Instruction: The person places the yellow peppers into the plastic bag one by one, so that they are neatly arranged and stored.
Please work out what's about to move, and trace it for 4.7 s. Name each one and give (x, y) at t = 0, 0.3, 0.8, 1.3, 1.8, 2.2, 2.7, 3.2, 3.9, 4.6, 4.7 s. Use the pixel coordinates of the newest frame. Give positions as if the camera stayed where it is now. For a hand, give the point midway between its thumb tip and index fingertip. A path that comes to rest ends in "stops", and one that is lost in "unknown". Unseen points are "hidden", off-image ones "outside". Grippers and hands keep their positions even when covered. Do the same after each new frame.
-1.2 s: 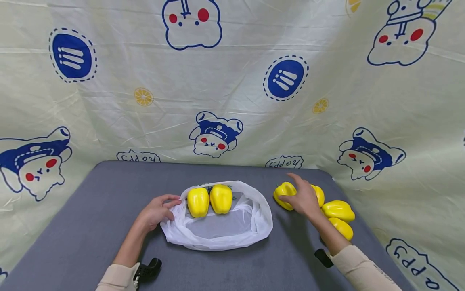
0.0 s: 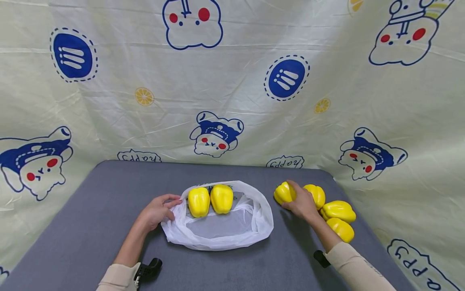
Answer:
yellow bell pepper: (286, 195) (285, 195) (286, 196) (285, 198) (285, 198) (285, 196) (281, 187) (274, 181) (260, 181) (244, 196) (244, 198)
right hand: (292, 191) (294, 192) (294, 193) (294, 195) (293, 196) (291, 192) (287, 183) (281, 177) (267, 178) (251, 193) (250, 194)

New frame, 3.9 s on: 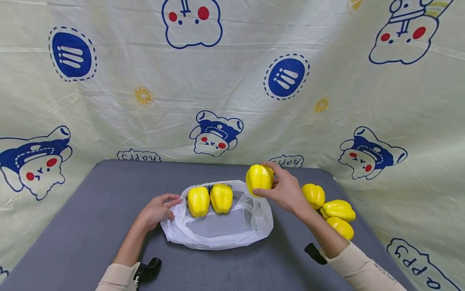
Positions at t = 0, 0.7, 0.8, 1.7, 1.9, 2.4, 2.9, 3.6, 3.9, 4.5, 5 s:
yellow bell pepper: (259, 180) (244, 196) (244, 197) (244, 202) stops
right hand: (267, 177) (250, 192) (250, 194) (250, 197) stops

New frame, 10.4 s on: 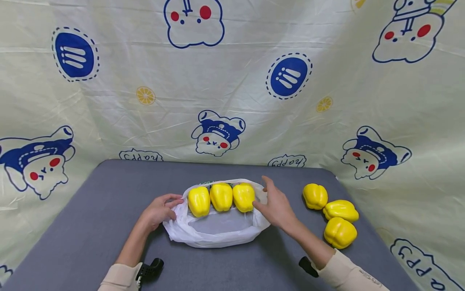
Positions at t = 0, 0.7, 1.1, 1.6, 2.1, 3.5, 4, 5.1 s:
yellow bell pepper: (340, 233) (340, 233) (340, 233) (340, 233) (339, 233) (338, 234) (328, 234) (284, 198)
right hand: (266, 188) (295, 189) (316, 195) (331, 207) (338, 218) (339, 227) (327, 227) (285, 193)

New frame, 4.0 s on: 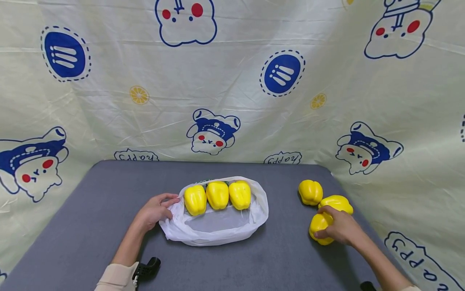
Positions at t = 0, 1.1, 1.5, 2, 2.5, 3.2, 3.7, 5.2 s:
yellow bell pepper: (323, 229) (278, 194) (260, 192) (242, 200) (231, 210) (217, 218) (212, 220) (205, 222)
right hand: (322, 222) (280, 190) (262, 188) (244, 198) (233, 210) (220, 218) (216, 219) (207, 222)

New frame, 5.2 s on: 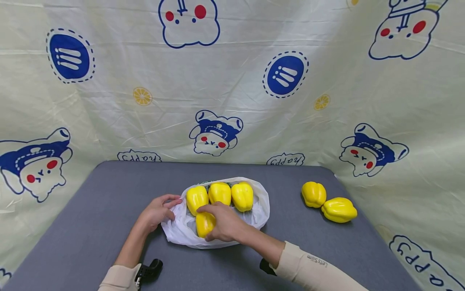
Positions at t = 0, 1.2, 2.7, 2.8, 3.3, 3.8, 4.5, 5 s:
right hand: (210, 224) (209, 222) (222, 210) (225, 209) (243, 202) (266, 193) (288, 189) (311, 191)

